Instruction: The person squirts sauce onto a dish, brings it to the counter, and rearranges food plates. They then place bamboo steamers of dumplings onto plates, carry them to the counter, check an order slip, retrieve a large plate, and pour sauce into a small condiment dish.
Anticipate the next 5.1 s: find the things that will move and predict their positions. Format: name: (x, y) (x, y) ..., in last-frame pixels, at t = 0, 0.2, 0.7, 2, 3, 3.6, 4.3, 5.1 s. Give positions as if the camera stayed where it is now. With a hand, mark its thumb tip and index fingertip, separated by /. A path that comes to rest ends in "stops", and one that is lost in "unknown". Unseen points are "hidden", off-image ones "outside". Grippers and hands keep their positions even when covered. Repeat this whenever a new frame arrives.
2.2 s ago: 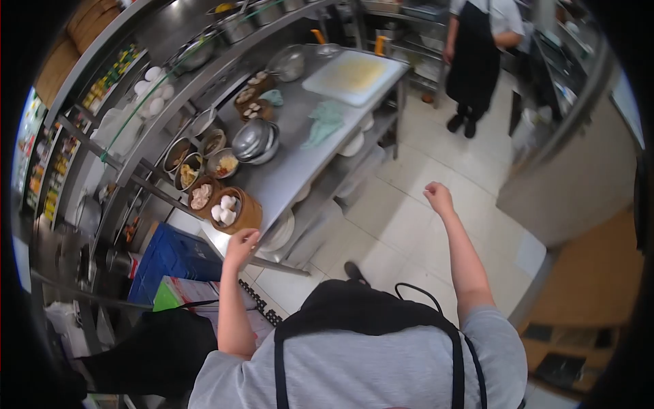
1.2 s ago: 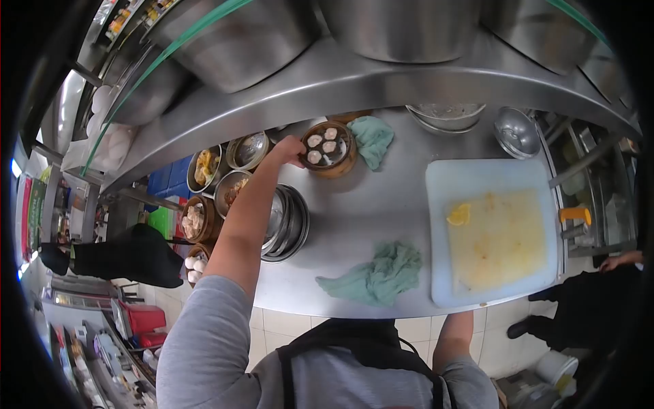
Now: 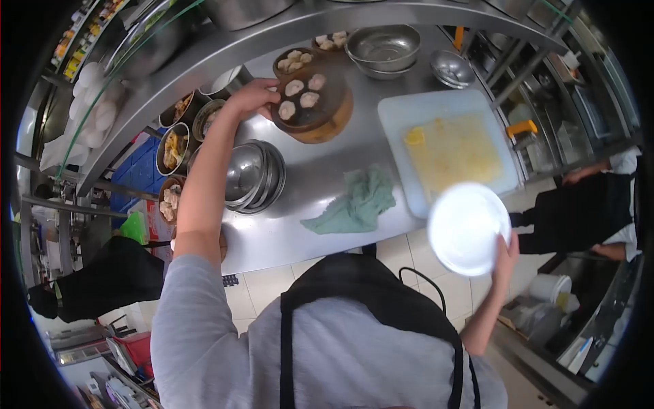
bamboo steamer of seaweed-wrapped dumplings: (311, 102) (338, 146) (341, 152) (280, 278) (260, 321) (257, 326) (257, 330) (262, 329)
round white plate: (469, 228) (369, 178) (344, 162) (287, 271) (266, 314) (263, 319) stops
bamboo steamer of pale dumplings: (294, 63) (294, 63) (294, 63) (294, 63) (294, 63) (294, 63) (294, 63) (318, 147)
bamboo steamer of pale dumplings: (331, 43) (331, 43) (331, 43) (331, 43) (331, 43) (331, 153) (330, 154) (335, 169)
left hand: (280, 95)/(289, 86) (308, 138)/(313, 128) (313, 161)/(297, 160) (268, 300)/(266, 287) (258, 342)/(253, 330) (258, 347)/(253, 336) (259, 352)/(254, 341) (262, 351)/(256, 340)
right hand: (499, 234)/(505, 225) (401, 160)/(406, 149) (370, 130)/(366, 126) (349, 75)/(349, 75) (357, 132)/(351, 130) (352, 134)/(352, 135) (346, 130)/(344, 130) (337, 125)/(331, 124)

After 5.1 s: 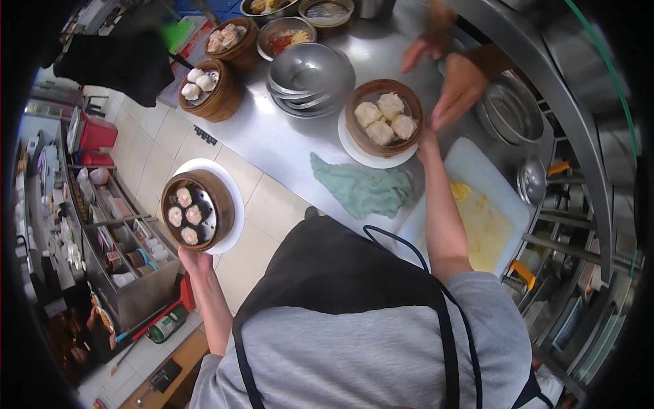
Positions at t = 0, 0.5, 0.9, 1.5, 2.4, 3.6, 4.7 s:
bamboo steamer of seaweed-wrapped dumplings: (197, 210) (194, 212) (150, 245) (116, 293) (108, 319) (89, 268) (92, 270)
round white plate: (206, 207) (206, 205) (159, 237) (121, 287) (111, 316) (93, 266) (96, 268)
round white plate: (379, 130) (385, 146) (306, 197) (120, 219) (94, 285) (100, 288) (100, 288)
bamboo steamer of pale dumplings: (385, 115) (379, 150) (263, 228) (98, 226) (87, 286) (91, 292) (91, 292)
bamboo steamer of pale dumplings: (378, 143) (386, 157) (323, 202) (123, 224) (93, 284) (102, 286) (102, 286)
squeeze bottle of brown sauce: hidden hidden hidden hidden hidden (54, 219) (49, 232)
left hand: (181, 228)/(185, 213) (176, 243)/(178, 227) (143, 269)/(143, 258) (119, 310)/(117, 302) (115, 328)/(116, 325) (94, 267)/(98, 271) (97, 288)/(102, 289)
right hand: (418, 117)/(414, 111) (408, 122)/(400, 115) (299, 158)/(293, 152) (113, 189)/(113, 191) (86, 273)/(88, 273) (57, 223)/(55, 216) (46, 235)/(44, 232)

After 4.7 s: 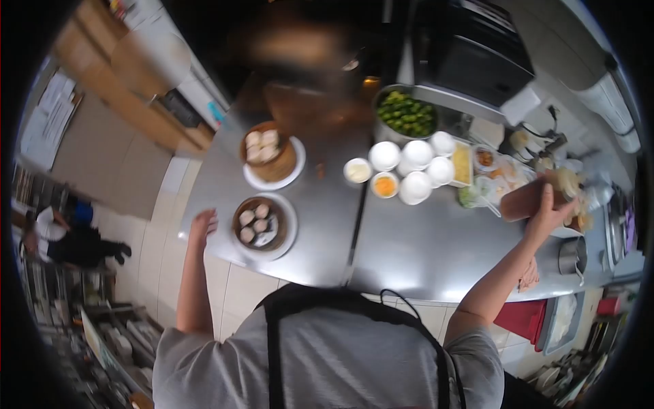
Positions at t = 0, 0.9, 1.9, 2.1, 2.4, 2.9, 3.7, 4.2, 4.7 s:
bamboo steamer of seaweed-wrapped dumplings: (260, 223) (260, 223) (260, 223) (260, 223) (260, 223) (253, 223) (151, 190) (163, 158) (182, 159)
round white plate: (265, 226) (265, 226) (265, 226) (265, 226) (265, 226) (259, 227) (162, 193) (173, 161) (189, 163)
squeeze bottle of brown sauce: (531, 198) (314, 147) (352, 191) (345, 205) (320, 233) (320, 235) (388, 250) (406, 273) (469, 293)
left hand: (211, 209)/(214, 209) (246, 141)/(245, 147) (248, 139)/(248, 140) (248, 139)/(248, 138) (230, 174)/(231, 173) (234, 221)/(235, 215) (145, 205)/(146, 198) (160, 184)/(164, 170) (174, 184)/(181, 178)
right hand: (544, 179)/(563, 176) (296, 156)/(296, 129) (314, 180)/(330, 155) (308, 206)/(318, 177) (287, 242)/(278, 219) (284, 235)/(292, 206) (354, 235)/(377, 211) (389, 264)/(421, 247) (479, 289)/(504, 285)

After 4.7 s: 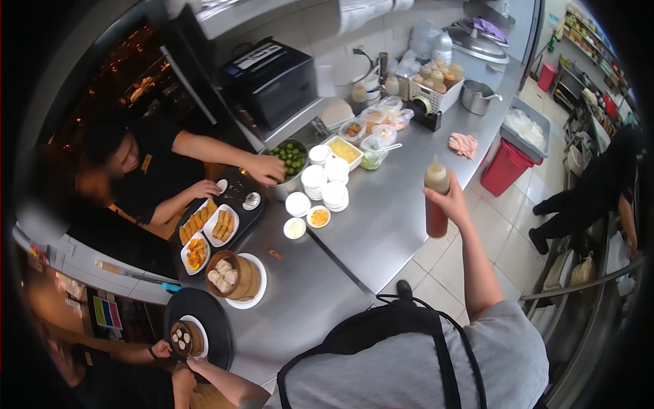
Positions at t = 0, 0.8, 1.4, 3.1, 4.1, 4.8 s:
bamboo steamer of seaweed-wrapped dumplings: (186, 338) (218, 318) stops
round white plate: (193, 338) (215, 327) stops
squeeze bottle of brown sauce: (436, 200) (410, 80) (428, 74) stops
left hand: (199, 364)/(199, 355) (302, 279)/(306, 281) (394, 122)/(372, 97) outside (344, 30)/(345, 31) (348, 34)/(349, 35)
right hand: (426, 188)/(438, 168) (400, 75)/(409, 65) (388, 33)/(379, 32) (374, 35)/(375, 26) (376, 31)/(371, 14) (378, 28)/(375, 12)

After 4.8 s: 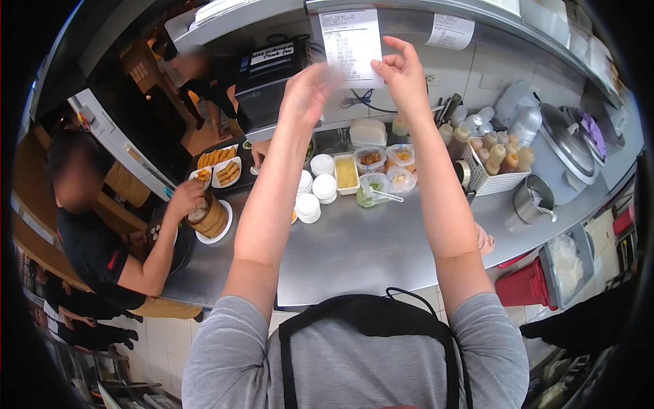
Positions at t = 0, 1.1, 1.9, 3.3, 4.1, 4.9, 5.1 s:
printed order slip: (352, 48) (353, 48) (348, 35) stops
short printed order slip: (451, 32) (451, 32) (447, 46) hidden hidden hidden hidden
pink cloth: (484, 240) (484, 240) hidden (401, 237) (407, 240) (210, 319) (209, 269)
wooden clothespin: (244, 219) (244, 219) (244, 219) (244, 219) hidden (183, 325) (185, 340)
left hand: (325, 62)/(331, 63) (328, 47)/(334, 47) (229, 142)/(243, 145) (291, 245)/(294, 247) (247, 220)/(245, 214) (184, 328)/(184, 327) (186, 342)/(186, 342)
right hand: (373, 62)/(385, 39) (374, 62)/(382, 42) (453, 61)/(456, 47) (383, 238)/(387, 233) (405, 245)/(410, 227) (208, 317)/(204, 316) (207, 284)/(202, 272)

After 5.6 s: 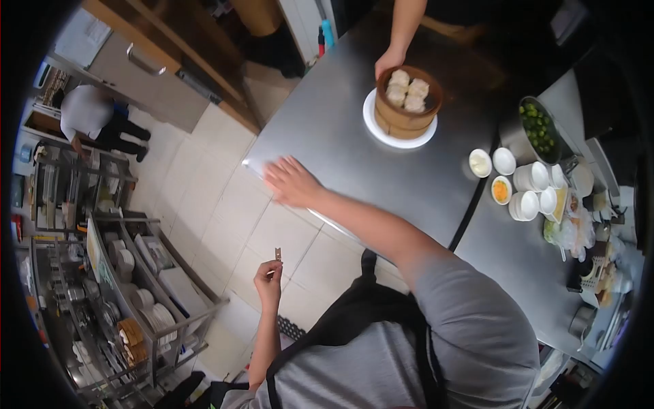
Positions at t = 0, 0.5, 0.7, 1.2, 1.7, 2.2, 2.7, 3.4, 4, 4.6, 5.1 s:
pink cloth: (283, 178) (490, 280) (491, 280) (551, 346) (552, 312) (560, 351) (570, 337) hidden hidden hidden hidden
wooden clothespin: (278, 255) (410, 190) (477, 220) (521, 220) (521, 220) (521, 220) hidden hidden hidden hidden hidden
left hand: (278, 264)/(279, 262) (422, 214)/(425, 212) (491, 248)/(493, 247) (529, 274)/(534, 267) (543, 288)/(544, 284) (560, 278)/(560, 273) (584, 323)/(586, 321) (546, 407)/(546, 408) unknown
right hand: (279, 197)/(274, 172) (484, 290)/(490, 274) (479, 288)/(494, 277) (551, 343)/(557, 340) (552, 314)/(557, 311) (562, 348)/(565, 347) (573, 363)/(581, 356) unknown

